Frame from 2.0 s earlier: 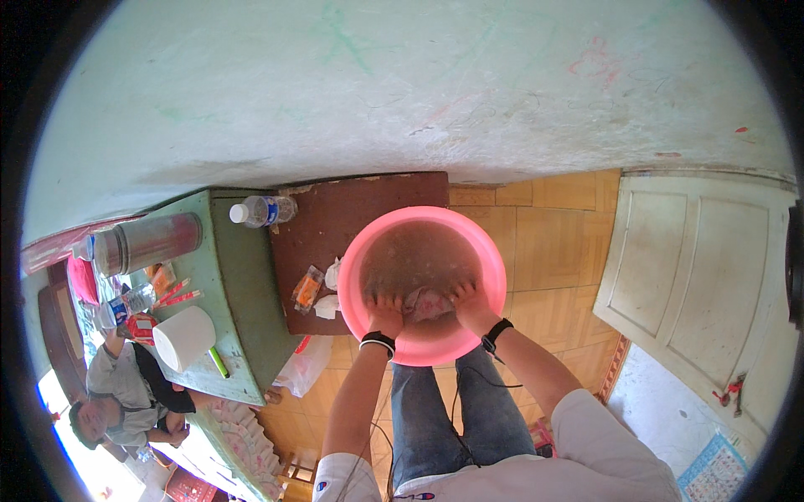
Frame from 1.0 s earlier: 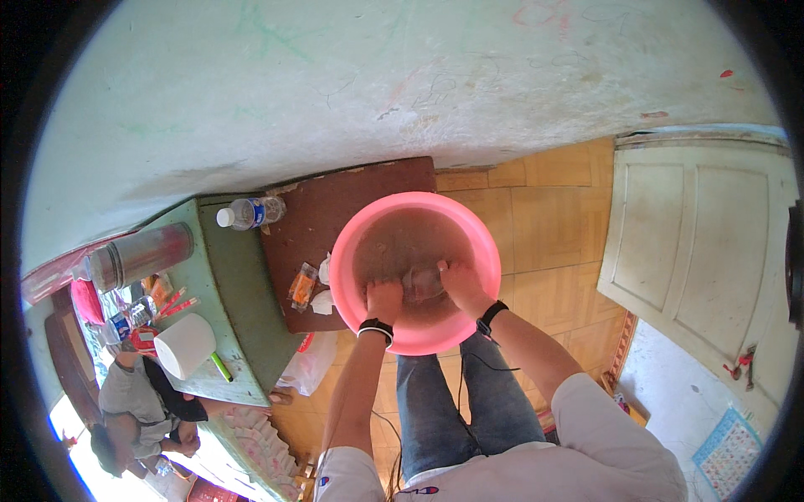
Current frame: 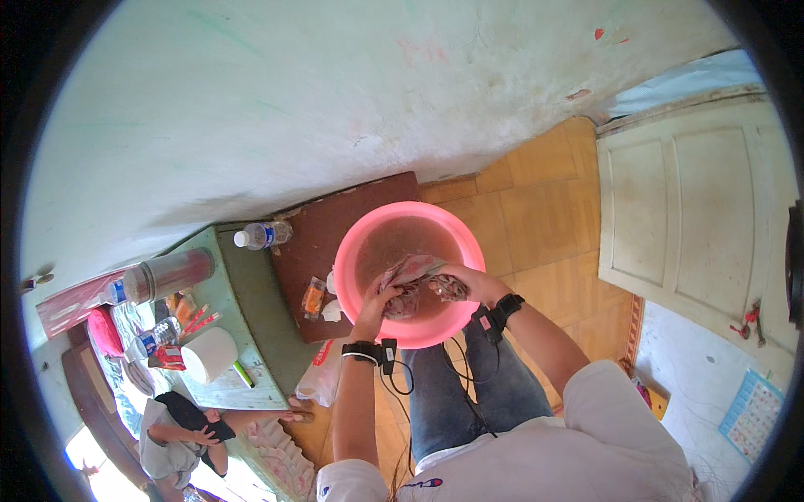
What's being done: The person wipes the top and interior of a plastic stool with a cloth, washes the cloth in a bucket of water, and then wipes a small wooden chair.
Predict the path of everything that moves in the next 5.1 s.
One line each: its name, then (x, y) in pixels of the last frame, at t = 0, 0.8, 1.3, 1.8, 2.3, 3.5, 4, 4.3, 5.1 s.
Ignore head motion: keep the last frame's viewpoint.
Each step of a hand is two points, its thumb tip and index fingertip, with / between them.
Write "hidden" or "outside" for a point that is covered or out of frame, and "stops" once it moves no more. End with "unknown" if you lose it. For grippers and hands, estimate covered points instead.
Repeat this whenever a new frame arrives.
pink checkered cloth: (418, 279) (419, 279) (424, 290) (421, 297) (424, 293) (448, 284) (447, 287) (447, 289) (441, 299)
left hand: (398, 289)/(400, 272) (439, 312)/(405, 279) (415, 298)/(412, 267) (420, 300)/(420, 279) (419, 295)/(415, 290) (376, 283)/(385, 289) (344, 285)/(389, 269) (341, 283)/(389, 265) (438, 326)/(414, 274)
right hand: (444, 298)/(437, 283) (417, 294)/(407, 294) (429, 303)/(421, 300) (432, 311)/(437, 305) (431, 306)/(433, 292) (457, 298)/(458, 296) (458, 299)/(458, 299) (458, 304)/(457, 302) (458, 311)/(453, 313)

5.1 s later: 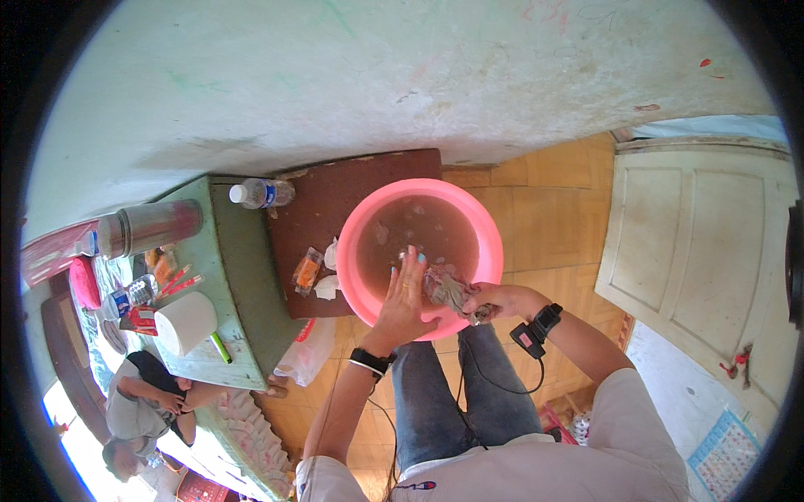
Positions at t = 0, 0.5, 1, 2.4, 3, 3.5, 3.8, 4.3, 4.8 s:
pink checkered cloth: (450, 290) (446, 307) (433, 286) (455, 317) (441, 306) (444, 291) (450, 293) (435, 281) (432, 293)
left hand: (442, 318)/(426, 259) (436, 314)/(447, 300) (431, 293)/(427, 275) (442, 315)/(456, 295) (429, 303)/(431, 298) (431, 294)/(431, 292) (439, 299)/(436, 298) (437, 302)/(427, 257) (426, 301)/(425, 269)
right hand: (468, 306)/(460, 307) (449, 343)/(454, 338) (439, 306)/(446, 300) (462, 338)/(466, 334) (436, 329)/(446, 325) (439, 312)/(451, 300) (445, 318)/(448, 302) (440, 301)/(443, 272) (444, 309)/(445, 292)

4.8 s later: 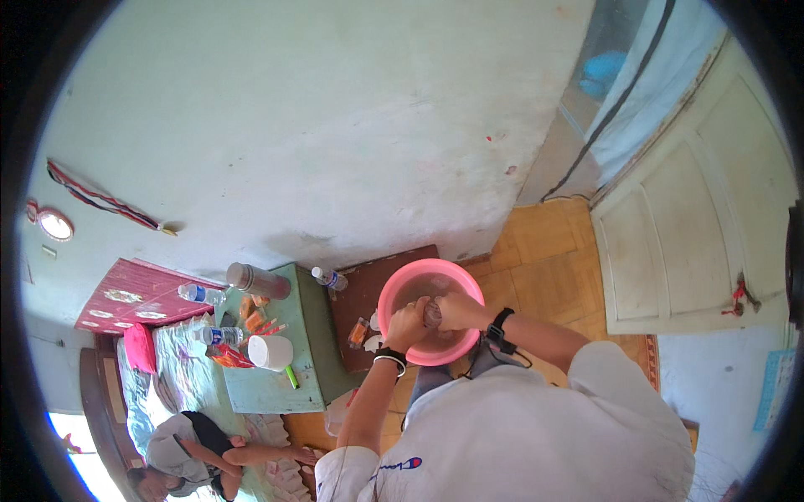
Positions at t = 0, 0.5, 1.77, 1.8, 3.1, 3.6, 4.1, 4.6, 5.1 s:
pink checkered cloth: (432, 314) (424, 313) hidden hidden hidden hidden hidden outside outside
left hand: (430, 319)/(426, 299) (419, 313)/(415, 304) (589, 446)/(598, 438) (590, 450)/(599, 441) outside/(565, 496) outside outside outside outside
right hand: (441, 321)/(441, 313) (433, 314)/(437, 306) (537, 468)/(536, 469) (533, 477)/(532, 478) outside outside outside outside outside

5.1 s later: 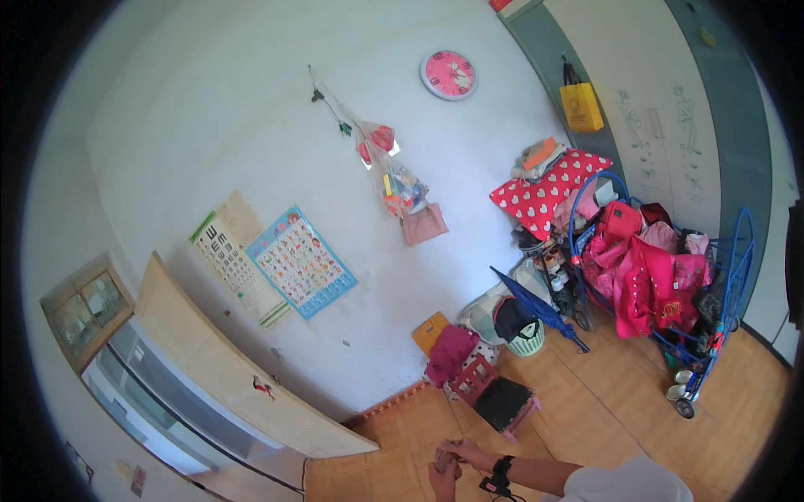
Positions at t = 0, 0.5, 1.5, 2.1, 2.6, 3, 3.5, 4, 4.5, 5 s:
pink checkered cloth: (446, 461) (413, 448) (445, 405) (570, 347) (476, 397) (467, 396) (460, 376) (442, 359) (453, 328) (459, 304)
left hand: (444, 451)/(435, 449) (407, 453)/(397, 451) (437, 442)/(425, 435) (423, 501)/outside (432, 435)/(423, 427) (457, 387)/(450, 373) (443, 392)/(440, 393) (425, 371)/(426, 366) (445, 346)/(444, 340) (457, 314)/(456, 308)
right hand: (438, 440)/(439, 445) (425, 430)/(433, 431) (466, 344)/(470, 347) (542, 314)/(545, 314) (466, 361)/(471, 359) (434, 365)/(438, 356) (460, 337)/(457, 329) (456, 318)/(452, 315) (456, 310)/(454, 308) (443, 287)/(442, 284)

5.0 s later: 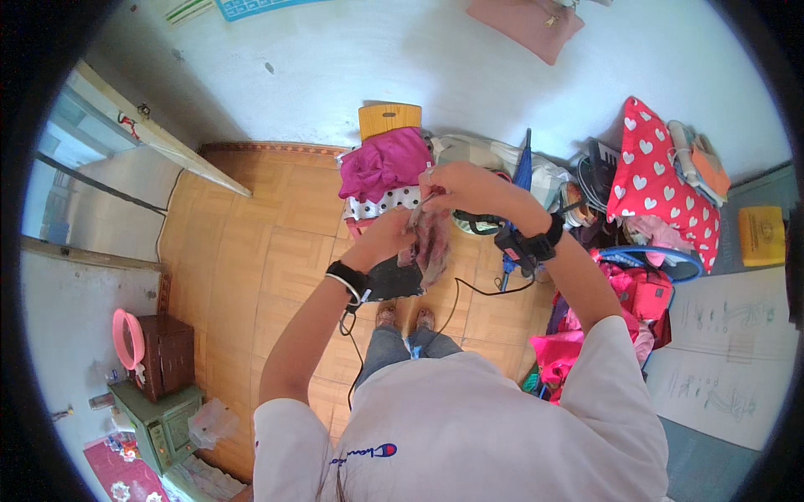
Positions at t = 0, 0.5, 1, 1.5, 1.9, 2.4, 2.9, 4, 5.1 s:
pink checkered cloth: (428, 242) (411, 188) (377, 234) (358, 247) (360, 243) (375, 251) (378, 267) (390, 260) (436, 246)
left hand: (414, 235)/(420, 221) (400, 202)/(413, 192) (352, 211)/(373, 200) (330, 224)/(356, 213) (317, 218)/(341, 209) (325, 235)/(334, 236) (352, 250)/(357, 246) (384, 258)/(384, 239) (407, 294)/(416, 280)
right hand: (431, 204)/(435, 192) (398, 109)/(396, 99) (404, 253)/(394, 230) (393, 262)/(395, 250) (399, 265)/(399, 256) (425, 228)/(424, 234) (422, 240)/(418, 242) (388, 247)/(381, 244) (469, 222)/(462, 215)

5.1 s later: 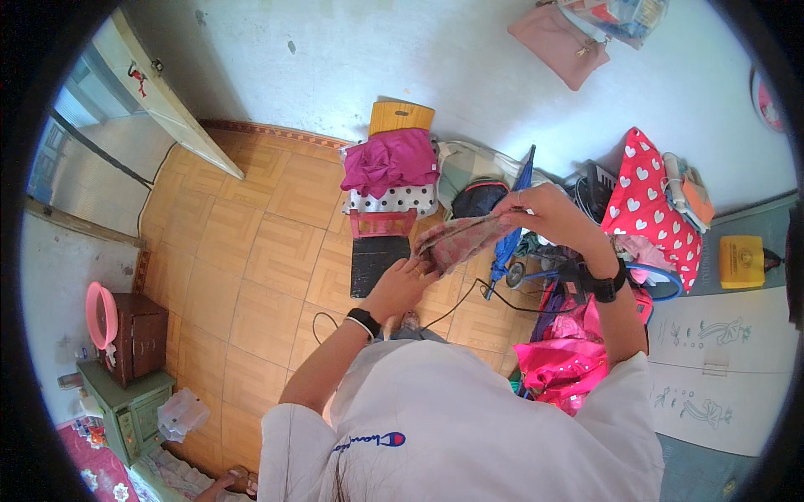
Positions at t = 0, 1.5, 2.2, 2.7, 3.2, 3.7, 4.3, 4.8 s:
pink checkered cloth: (462, 238) (436, 185) (474, 196) (452, 202) (398, 242) (403, 249) (420, 212) (401, 271)
left hand: (420, 286)/(430, 273) (352, 178)/(344, 171) (351, 197)/(350, 187) (346, 185)/(344, 179) (374, 234)/(370, 239) (322, 219)/(321, 215) (326, 188)/(328, 193) (352, 255)/(353, 260)
right hand: (508, 217)/(501, 210) (537, 166)/(536, 159) (577, 172)/(574, 166) (542, 186)/(537, 178) (433, 242)/(435, 247) (494, 234)/(491, 229) (508, 197)/(498, 206) (454, 261)/(447, 267)

